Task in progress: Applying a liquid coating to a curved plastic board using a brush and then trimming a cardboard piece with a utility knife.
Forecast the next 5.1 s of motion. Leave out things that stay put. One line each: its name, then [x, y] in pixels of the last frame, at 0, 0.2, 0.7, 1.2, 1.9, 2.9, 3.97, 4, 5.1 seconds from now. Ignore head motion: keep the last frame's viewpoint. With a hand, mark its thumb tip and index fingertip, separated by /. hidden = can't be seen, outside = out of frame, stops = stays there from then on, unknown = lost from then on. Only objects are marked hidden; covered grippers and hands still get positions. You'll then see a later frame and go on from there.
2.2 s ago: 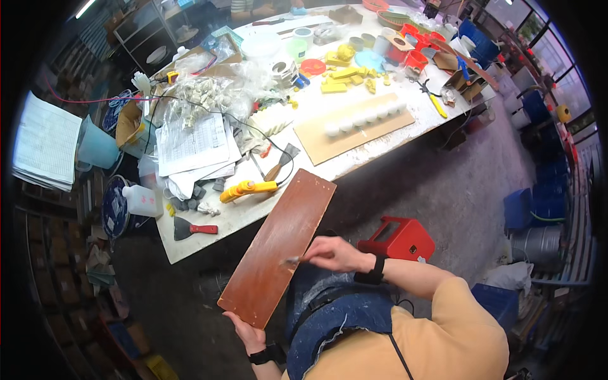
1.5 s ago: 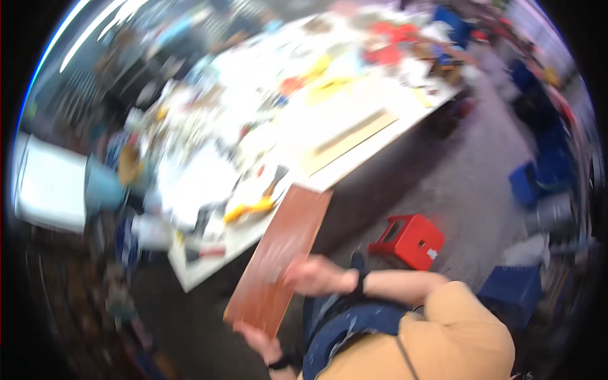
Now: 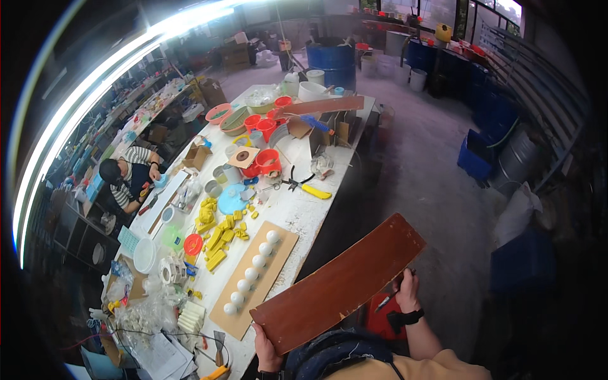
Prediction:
long reddish-brown board: [340, 287] [342, 263] [348, 221] [342, 173] [293, 138] [312, 115] stops
long reddish-brown board: [321, 105] [321, 105] [321, 105] [321, 105] [337, 108] [358, 78] [346, 176] [348, 186] [343, 364]
wooden-handled brush: [389, 298] [391, 283] [413, 242] [409, 171] [380, 140] [407, 105] hidden hidden [296, 298]
left hand: [253, 324]/[269, 314] [252, 292]/[268, 284] [260, 245]/[279, 246] [283, 211]/[289, 208] [277, 181]/[276, 177] [336, 119]/[330, 123] [395, 145]/[372, 158] [395, 150]/[373, 164] [391, 333]/[380, 347]
right hand: [406, 267]/[401, 274] [407, 249]/[400, 255] [422, 206]/[417, 209] [401, 138]/[397, 142] [367, 112]/[367, 117] [399, 89]/[392, 89] [386, 132]/[371, 143] [387, 140]/[373, 151] [262, 279]/[281, 285]

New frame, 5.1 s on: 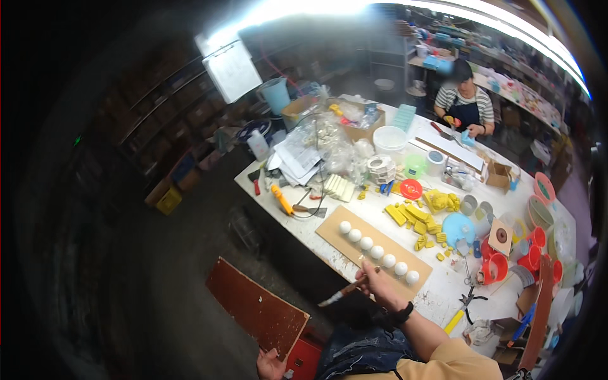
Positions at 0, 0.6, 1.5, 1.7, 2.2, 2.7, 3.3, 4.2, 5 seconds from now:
long reddish-brown board: [258, 306] [241, 251] hidden hidden [294, 269] [300, 333] outside outside outside
wooden-handled brush: [349, 289] [357, 193] [391, 139] stops
blue-handled saw: [523, 324] [523, 324] [523, 324] [523, 324] [523, 324] [527, 314] outside outside outside
left hand: [270, 351]/[263, 338] [240, 287]/[244, 280] [230, 243]/[238, 238] [238, 245]/[245, 240] [277, 295]/[283, 285] [292, 351]/[299, 339] outside outside outside
right hand: [366, 262]/[357, 279] [354, 183]/[351, 184] [333, 229]/[335, 226] [402, 278]/[404, 276] [504, 341]/[519, 341] [515, 327]/[521, 328] outside outside outside

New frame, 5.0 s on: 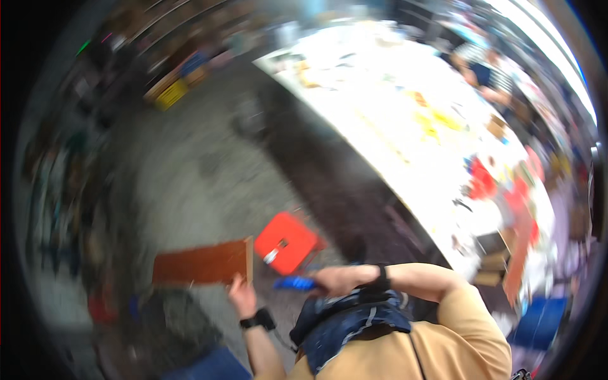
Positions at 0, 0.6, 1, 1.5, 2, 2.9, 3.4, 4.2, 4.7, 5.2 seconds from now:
long reddish-brown board: [204, 263] [266, 219] [303, 164] [318, 149] [286, 142] [255, 121] [247, 97] [227, 90] [237, 82] [244, 89]
blue-handled saw: [295, 283] [488, 226] [500, 232] [506, 231] [506, 231] [506, 231] [506, 231] hidden hidden hidden
left hand: [236, 276]/[233, 271] [253, 233]/[260, 228] [295, 188]/[300, 181] [312, 170]/[314, 167] [280, 160]/[284, 156] [271, 169]/[263, 154] [271, 146]/[265, 135] [225, 116]/[225, 113] [230, 103]/[233, 100] [230, 110]/[238, 109]
right hand: [310, 298]/[312, 289] [479, 234]/[482, 239] [493, 238]/[501, 239] [570, 196]/[540, 150] [563, 135]/[531, 49] [326, 117]/[322, 126] [306, 125]/[294, 142] [264, 85]/[271, 83] [273, 80]/[277, 73] [268, 82]/[270, 73]

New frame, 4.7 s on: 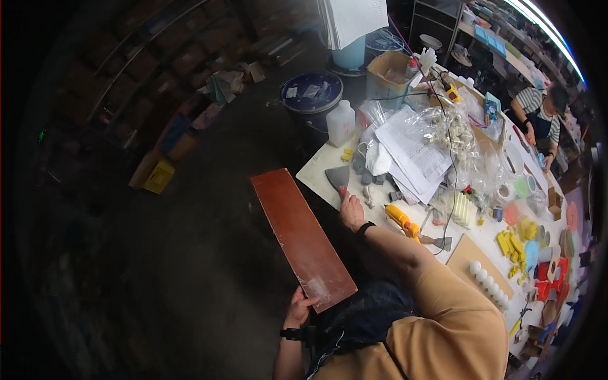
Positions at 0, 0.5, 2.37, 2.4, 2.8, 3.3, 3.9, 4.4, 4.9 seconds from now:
long reddish-brown board: [301, 239] [312, 240] [343, 230] [340, 231] [319, 229] [311, 226] [264, 203] [226, 177] [268, 203]
red-handled scraper: [340, 183] [342, 207] [312, 172] [310, 169] [335, 190] [301, 224] [334, 175] [340, 177] [340, 177]
left hand: [318, 298]/[312, 279] [317, 300]/[319, 282] [342, 274]/[345, 276] [342, 274]/[346, 276] [306, 274]/[312, 272] [301, 268]/[304, 264] [266, 258]/[268, 255] [256, 239]/[262, 235] [240, 244]/[226, 235]
right hand: [345, 205]/[347, 190] [352, 230]/[349, 210] [318, 185]/[315, 180] [316, 176]/[313, 175] [344, 208]/[340, 189] [315, 242]/[307, 225] [329, 202]/[334, 191] [301, 227]/[290, 228] [325, 242]/[319, 246]

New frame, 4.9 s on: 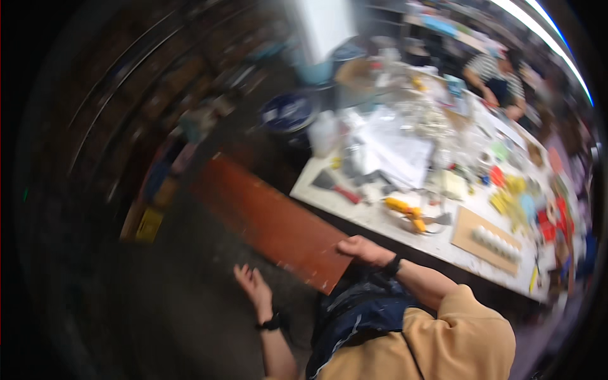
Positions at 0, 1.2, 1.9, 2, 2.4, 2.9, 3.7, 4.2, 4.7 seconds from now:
long reddish-brown board: [274, 223] [444, 161] [428, 139] [424, 135] [414, 133] [413, 130] [419, 134] [424, 138] [423, 143]
left hand: [254, 272]/[237, 266] [409, 232]/[406, 210] [390, 174]/[382, 160] [386, 168]/[378, 155] [368, 162]/[362, 151] [371, 158]/[362, 147] [384, 161]/[373, 150] [387, 167]/[377, 155] [382, 175]/[376, 163]
right hand: [338, 245]/[332, 251] [455, 198]/[442, 188] [480, 136]/[472, 140] [479, 134]/[473, 133] [478, 137]/[482, 137] [480, 138]/[480, 139] [480, 129]/[480, 130] [484, 131]/[485, 131] [488, 131]/[489, 132]

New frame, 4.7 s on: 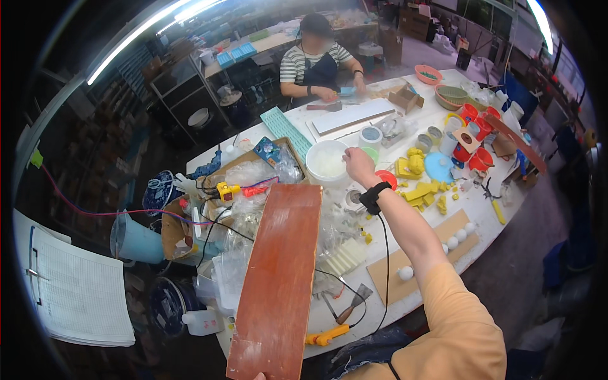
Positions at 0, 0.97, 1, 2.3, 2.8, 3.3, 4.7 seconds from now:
long reddish-brown board: [277, 282] [306, 299] [305, 300] outside outside stops
wooden-handled brush: [346, 157] [377, 222] [375, 230] [307, 373] [299, 377] [314, 379] outside
left hand: [262, 376]/[252, 357] outside outside outside outside outside outside
right hand: [344, 157]/[347, 154] [410, 211]/[399, 212] [405, 217]/[395, 218] [313, 367]/[312, 363] [306, 376]/[296, 374] [322, 376]/[317, 375] outside

